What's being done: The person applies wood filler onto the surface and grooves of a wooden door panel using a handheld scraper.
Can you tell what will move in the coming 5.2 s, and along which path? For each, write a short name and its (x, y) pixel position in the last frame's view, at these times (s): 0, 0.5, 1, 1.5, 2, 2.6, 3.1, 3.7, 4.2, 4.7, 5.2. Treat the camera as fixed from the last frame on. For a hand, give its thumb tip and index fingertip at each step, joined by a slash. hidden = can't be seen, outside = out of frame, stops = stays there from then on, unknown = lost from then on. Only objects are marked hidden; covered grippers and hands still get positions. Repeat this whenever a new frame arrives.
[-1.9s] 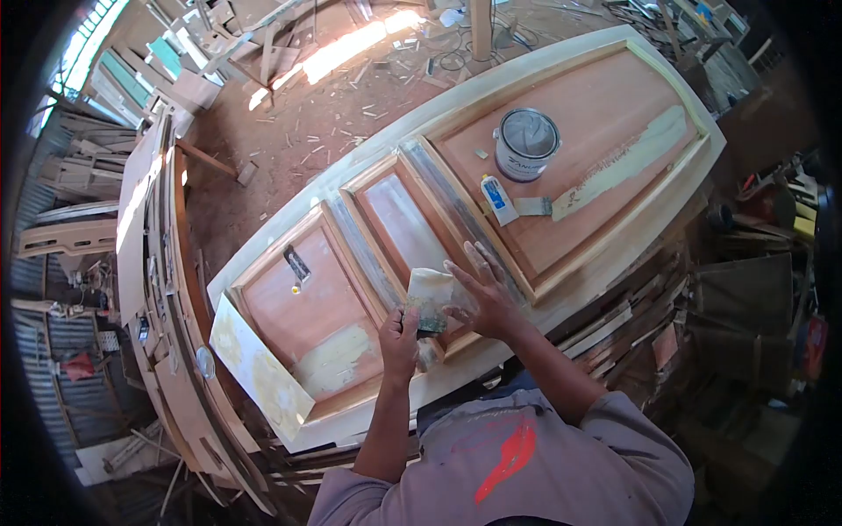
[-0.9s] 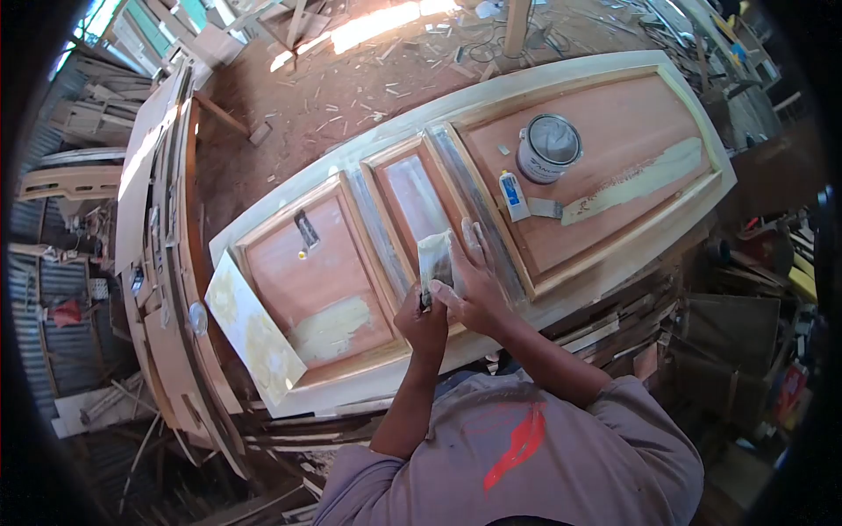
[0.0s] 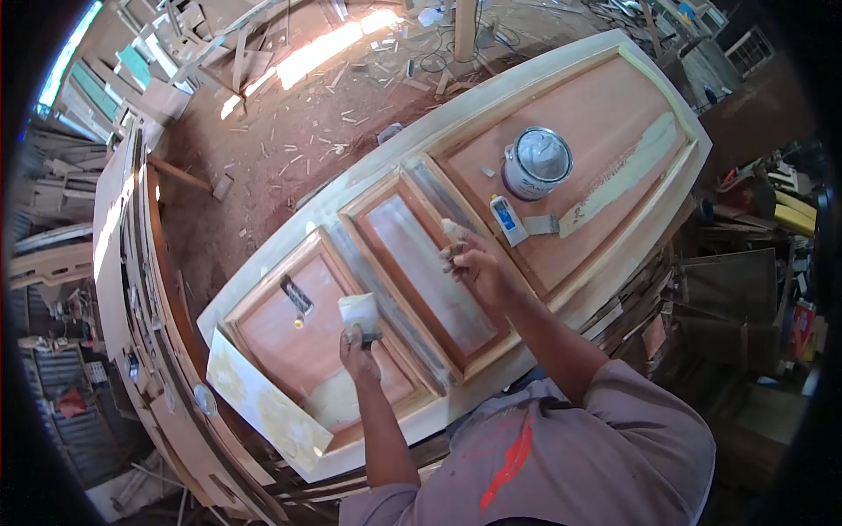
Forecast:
wide scraper coated with filler: (360, 317) (377, 265) (393, 245) (399, 239) (403, 238) (401, 242) (400, 244) (397, 249) (400, 244) (392, 254) (380, 304)
left hand: (355, 328)/(355, 322) (377, 272)/(374, 268) (393, 250)/(388, 246) (400, 244)/(397, 240) (404, 246)/(400, 241) (399, 250)/(398, 245) (398, 251)/(396, 246) (396, 256)/(394, 251) (400, 250)/(398, 246) (389, 260)/(387, 255) (377, 317)/(375, 309)
right hand: (462, 260)/(446, 233) (432, 171)/(439, 157) (415, 149)/(417, 155) (435, 170)/(437, 165) (435, 157)/(423, 153) (431, 156)/(427, 147) (417, 170)/(428, 147) (437, 168)/(437, 160) (436, 156)/(429, 150) (437, 167)/(429, 150) (432, 226)/(425, 193)

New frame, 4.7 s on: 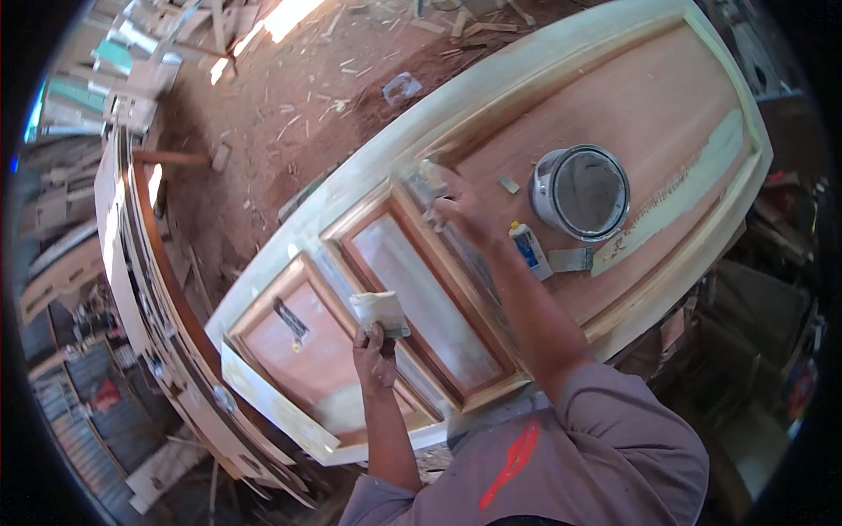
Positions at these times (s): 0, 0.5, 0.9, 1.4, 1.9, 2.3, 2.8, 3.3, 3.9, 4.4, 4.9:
wide scraper coated with filler: (379, 313) (369, 368) (367, 391) (359, 411) (372, 430) (368, 436) (368, 432) (371, 418) (373, 409) stops
left hand: (375, 326)/(374, 311) (365, 383)/(364, 370) (365, 404)/(362, 392) (359, 425)/(355, 415) (372, 443)/(364, 431) (367, 448)/(363, 437) (368, 444)/(362, 432) (369, 430)/(365, 418) (369, 422)/(369, 411) stops
right hand: (433, 205)/(425, 169) (430, 271)/(419, 230) (426, 272)/(414, 227) (434, 249)/(420, 221) (449, 268)/(437, 244) (459, 267)/(444, 240) (441, 257)/(423, 231) (450, 252)/(409, 237) (436, 263)/(406, 249) (422, 238)/(387, 227) (422, 252)/(395, 234)

